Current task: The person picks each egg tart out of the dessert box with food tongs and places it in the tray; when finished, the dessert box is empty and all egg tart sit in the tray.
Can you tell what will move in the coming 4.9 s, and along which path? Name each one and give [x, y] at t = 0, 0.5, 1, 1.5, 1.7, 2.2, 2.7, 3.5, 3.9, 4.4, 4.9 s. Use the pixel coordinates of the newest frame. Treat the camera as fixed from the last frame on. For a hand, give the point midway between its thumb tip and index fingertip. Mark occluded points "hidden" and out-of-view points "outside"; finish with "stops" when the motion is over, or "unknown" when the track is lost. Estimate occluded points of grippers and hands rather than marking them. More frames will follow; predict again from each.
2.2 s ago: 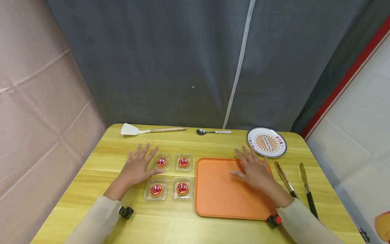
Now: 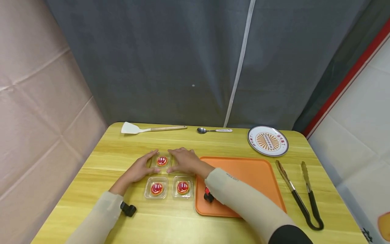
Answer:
clear plastic dessert box lid: [162, 161] [162, 161] [162, 162] [162, 162] [162, 162] [162, 161] [162, 161] [162, 160] [162, 160] [162, 158] [161, 148]
left hand: [158, 160] [159, 161] [159, 161] [159, 160] [159, 160] [159, 160] [160, 160] [160, 160] [160, 161] [159, 154] [159, 147]
right hand: [166, 162] [165, 162] [165, 162] [165, 161] [165, 161] [165, 160] [164, 161] [163, 159] [163, 159] [163, 156] [164, 144]

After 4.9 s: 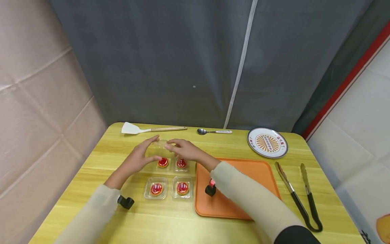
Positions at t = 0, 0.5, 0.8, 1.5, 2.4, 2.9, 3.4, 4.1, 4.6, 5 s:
clear plastic dessert box lid: [161, 148] [164, 149] [162, 143] [167, 142] stops
left hand: [159, 148] [161, 148] [159, 144] [162, 141] [162, 142] [166, 147] [177, 162] stops
right hand: [164, 144] [168, 146] [168, 138] [171, 141] [173, 141] [178, 147] [183, 162] stops

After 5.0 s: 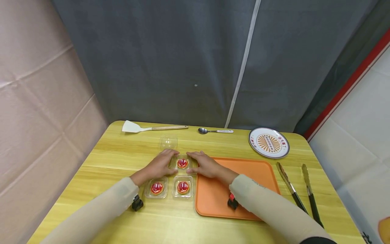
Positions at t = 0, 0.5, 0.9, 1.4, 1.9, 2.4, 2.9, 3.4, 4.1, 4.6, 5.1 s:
clear plastic dessert box lid: [182, 163] [182, 163] [183, 159] [184, 150] [185, 152] [192, 145] [196, 144] stops
left hand: [178, 163] [178, 164] [179, 161] [180, 149] [181, 151] [188, 144] [190, 142] [190, 144] [184, 143] [169, 162] [153, 182]
right hand: [186, 162] [186, 162] [187, 159] [188, 150] [191, 152] [196, 143] [201, 142] [201, 144] [204, 144] [197, 155] [175, 174]

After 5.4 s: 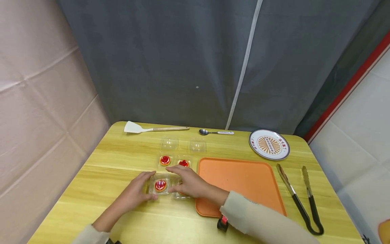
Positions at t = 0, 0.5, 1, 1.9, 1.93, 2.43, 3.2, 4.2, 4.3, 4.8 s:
clear plastic dessert box lid: [160, 184] [160, 185] [160, 186] [160, 186] [160, 186] [160, 186] [161, 186] [161, 186] [160, 184] [157, 175]
left hand: [156, 186] [156, 186] [155, 188] [156, 187] [156, 187] [156, 187] [157, 187] [156, 185] [156, 184] [153, 173]
right hand: [166, 181] [164, 185] [165, 187] [164, 187] [165, 187] [165, 186] [162, 188] [162, 186] [162, 184] [159, 174]

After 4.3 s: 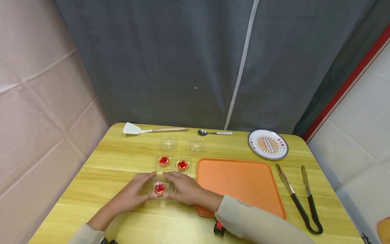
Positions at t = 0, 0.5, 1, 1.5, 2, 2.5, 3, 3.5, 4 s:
clear plastic dessert box lid: [159, 185] [155, 176] [154, 176] [146, 172] [137, 178] [137, 182] stops
left hand: [155, 185] [152, 174] [151, 175] [142, 173] [130, 177] [130, 183] [131, 183] [134, 179] [164, 182]
right hand: [161, 185] [158, 175] [159, 172] [150, 170] [141, 177] [141, 183] [141, 184] [145, 181] [165, 183]

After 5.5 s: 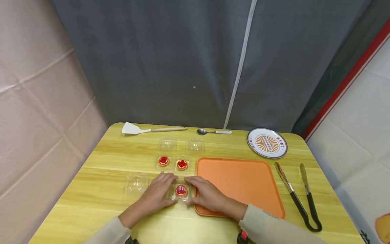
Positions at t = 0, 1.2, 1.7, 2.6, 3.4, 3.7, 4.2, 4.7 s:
clear plastic dessert box lid: [180, 190] [177, 170] [172, 170] [144, 155] [141, 161] stops
left hand: [177, 191] [175, 172] [167, 167] [139, 153] [139, 158] [138, 159] [137, 158] [150, 156]
right hand: [184, 191] [181, 170] [175, 165] [149, 154] [147, 158] [147, 159] [148, 157] [159, 157]

